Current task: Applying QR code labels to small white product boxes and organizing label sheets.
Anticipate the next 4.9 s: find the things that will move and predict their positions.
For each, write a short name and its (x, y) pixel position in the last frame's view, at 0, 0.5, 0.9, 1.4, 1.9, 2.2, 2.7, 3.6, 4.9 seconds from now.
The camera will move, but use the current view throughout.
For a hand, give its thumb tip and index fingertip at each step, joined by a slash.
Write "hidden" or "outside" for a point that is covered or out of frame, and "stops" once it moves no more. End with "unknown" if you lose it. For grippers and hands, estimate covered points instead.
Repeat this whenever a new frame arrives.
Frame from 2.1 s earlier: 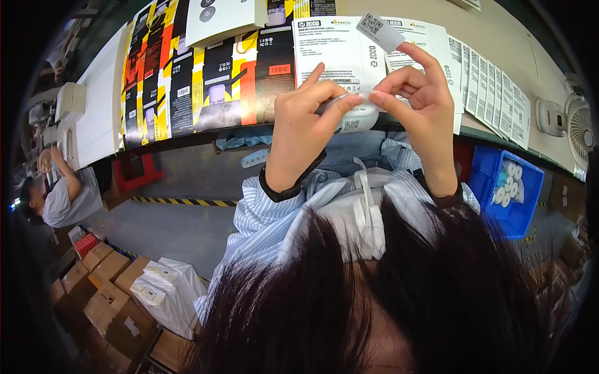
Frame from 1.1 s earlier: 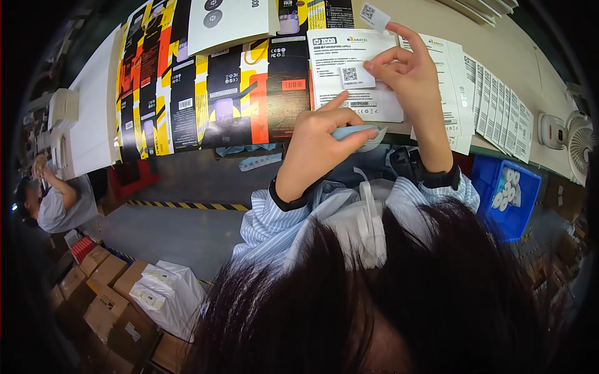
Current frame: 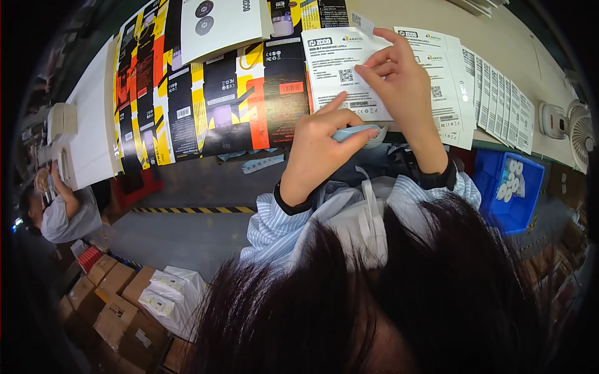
blue-backed QR label strip: (361, 134) (360, 133) (365, 148) (388, 158) (374, 149) (376, 151) (379, 151) (379, 154) (370, 157)
QR code label: (350, 77) (347, 76) (347, 79) (396, 80) (438, 93) stops
QR code label: (362, 23) (366, 20) (413, 30) (480, 39) (437, 69) (390, 82) (351, 85) (357, 81) (358, 82)
flat white product box: (348, 72) (348, 72) (353, 76) (399, 77) (435, 86) stops
left hand: (364, 131)/(358, 129) (365, 131)/(358, 131) (374, 149)/(364, 146) (393, 162)/(386, 157) (381, 152)/(370, 148) (382, 155)/(372, 151) (384, 157)/(369, 154) (385, 158)/(371, 155) (378, 161)/(366, 158)
right hand: (358, 72)/(373, 36) (362, 62)/(375, 31) (403, 79)/(413, 46) (445, 83)/(473, 52) (444, 80)/(446, 72) (399, 81)/(402, 75) (360, 82)/(364, 76) (366, 77)/(370, 74) (369, 78)/(372, 76)

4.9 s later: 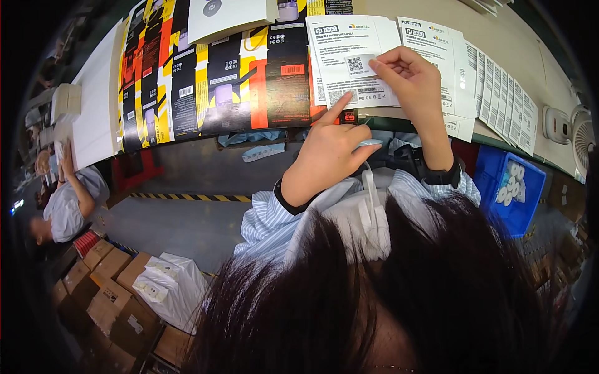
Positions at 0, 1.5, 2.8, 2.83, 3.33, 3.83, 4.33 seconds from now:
blue-backed QR label strip: (370, 143) (369, 140) (370, 139) (371, 138) (370, 139) (368, 144) (359, 193)
QR code label: (359, 65) (366, 59) (359, 65) (359, 65) (359, 65) (359, 65) (334, 105)
flat white product box: (354, 62) (354, 62) (354, 62) (354, 62) (354, 62) (354, 62) (333, 104)
left hand: (377, 147)/(366, 143) (377, 143)/(365, 140) (379, 143)/(369, 135) (379, 143)/(369, 135) (377, 141)/(367, 136) (372, 145)/(360, 142) (365, 201)/(356, 191)
right hand: (372, 64)/(375, 63) (376, 59)/(379, 59) (341, 77)/(384, 62) (342, 76)/(385, 62) (359, 52)/(386, 52) (368, 66)/(386, 50) (358, 132)/(339, 110)

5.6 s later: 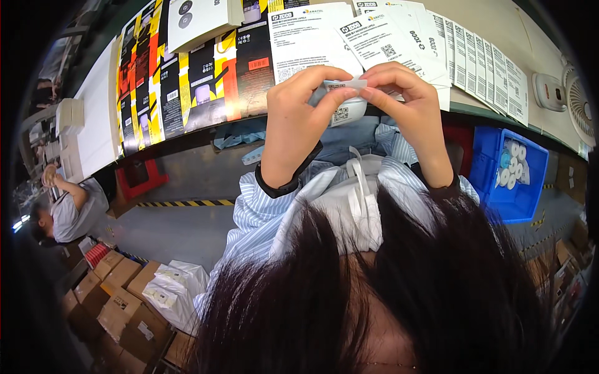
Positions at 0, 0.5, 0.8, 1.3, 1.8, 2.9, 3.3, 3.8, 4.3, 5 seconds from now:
blue-backed QR label strip: (341, 103) (339, 95) (316, 88) (323, 93) (314, 90) (328, 101) (326, 100) (322, 153) (332, 145) (336, 109)
QR code label: (344, 85) (386, 17) (338, 35) (333, 37) outside (328, 2) outside (278, 36) (515, 17) (323, 41)
QR code label: (342, 114) (351, 91) (343, 83) (336, 84) (344, 40) (321, 51) (415, 42) stops
flat white product box: (312, 42) (312, 42) (312, 42) (312, 42) (312, 42) (312, 42) (312, 42) (308, 51) (401, 9) (416, 39)
left hand: (350, 93)/(343, 80) (346, 94)/(334, 93) (336, 80)/(323, 70) (329, 84)/(318, 85) (322, 89)/(314, 86) (332, 100)/(331, 93) (332, 100)/(330, 92) (329, 158)/(330, 149) (340, 148)/(339, 138) (341, 107)/(337, 103)
right hand: (365, 91)/(366, 83) (390, 61)/(398, 34) (352, 90)/(354, 46) (340, 76)/(351, 40) (350, 30)/outside (326, 41)/(342, 12) (322, 39)/(335, 4) (315, 103)/(289, 49) (452, 42)/(498, 30) (335, 39)/(340, 38)

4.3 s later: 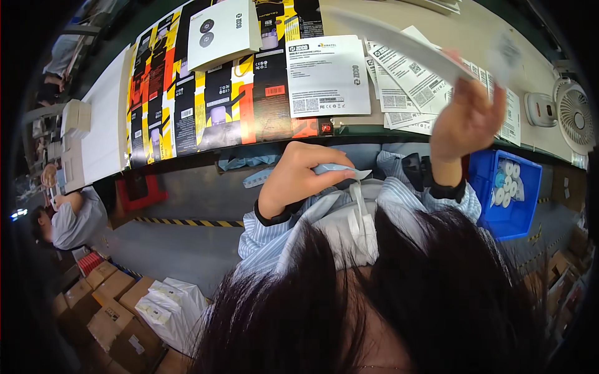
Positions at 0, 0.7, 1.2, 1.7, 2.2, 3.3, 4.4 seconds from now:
blue-backed QR label strip: (342, 171) (345, 138) (345, 138) (345, 137) (344, 138) (344, 138) (357, 145)
QR code label: (506, 54) (336, 73) (329, 80) (329, 81) (329, 82) (411, 69) (411, 69)
flat white product box: (407, 47) (418, 72) (418, 72) (418, 72) (418, 72) (418, 72) hidden
left hand: (349, 174)/(348, 165) (350, 137)/(346, 132) (345, 138)/(341, 134) (347, 139)/(344, 136) (346, 139)/(344, 136) (347, 138)/(342, 135) (363, 149)/(359, 144)
right hand: (451, 79)/(491, 67) (347, 72)/(351, 71) (339, 76)/(343, 76) (338, 77)/(344, 78) (338, 79)/(345, 79) (343, 72)/(356, 66) (384, 155)/(380, 132)

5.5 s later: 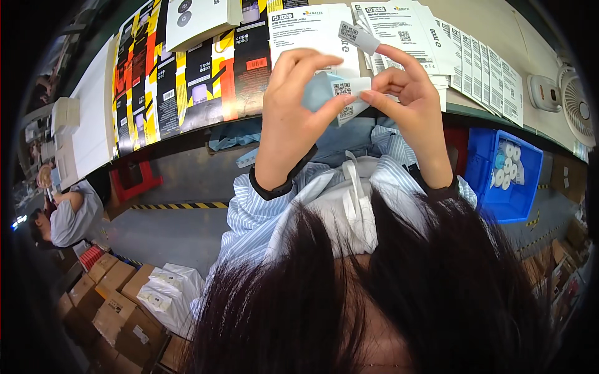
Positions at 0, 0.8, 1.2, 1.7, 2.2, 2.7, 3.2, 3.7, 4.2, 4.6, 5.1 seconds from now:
blue-backed QR label strip: (326, 95) (316, 99) (324, 102) (325, 105) (325, 105) (321, 104) (309, 139) (311, 146) (321, 118) (323, 114) (324, 113)
QR code label: (358, 36) outside outside outside outside (318, 3) (295, 26) (463, 29) (353, 36) (313, 46) (312, 48)
QR code label: (350, 89) (341, 42) (311, 45) (310, 46) (307, 46) (397, 24) stops
flat white product box: (314, 37) (314, 37) (314, 37) (314, 37) (314, 37) (314, 37) (309, 47) (391, 29) (398, 24) stops
left hand: (349, 89)/(338, 79) (321, 92)/(312, 99) (332, 99)/(319, 101) (330, 99)/(320, 104) (333, 101)/(318, 106) (333, 100)/(319, 105) (319, 138)/(306, 137) (319, 149)/(310, 146) (327, 117)/(314, 119) (332, 111)/(318, 113) (333, 110)/(319, 114)
right hand: (365, 97)/(369, 51) (354, 35)/(371, 1) (320, 40)/(336, 10) (321, 41)/(338, 8) (319, 42)/(338, 8) (311, 49)/(325, 12) (310, 103)/(298, 40) (441, 56)/(445, 29) (367, 43)/(372, 34) (321, 41)/(327, 41) (321, 45)/(328, 47)

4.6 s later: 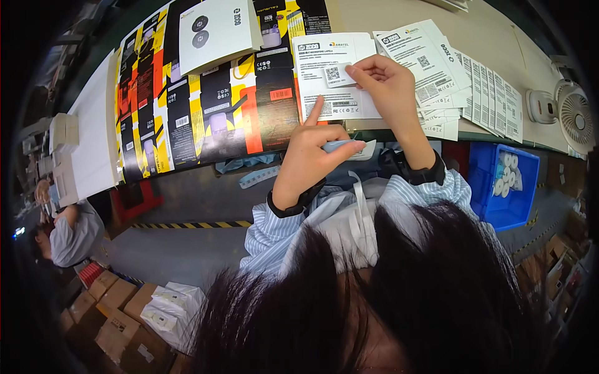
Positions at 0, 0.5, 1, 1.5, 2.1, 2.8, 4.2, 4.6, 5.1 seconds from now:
right hand: (347, 71)/(351, 71) (347, 76)/(352, 76) (348, 76)/(353, 77) (348, 77)/(353, 76) (337, 79)/(368, 74) (346, 76)/(351, 76) (337, 81)/(356, 79) (329, 89)/(364, 73) (344, 65)/(359, 57)

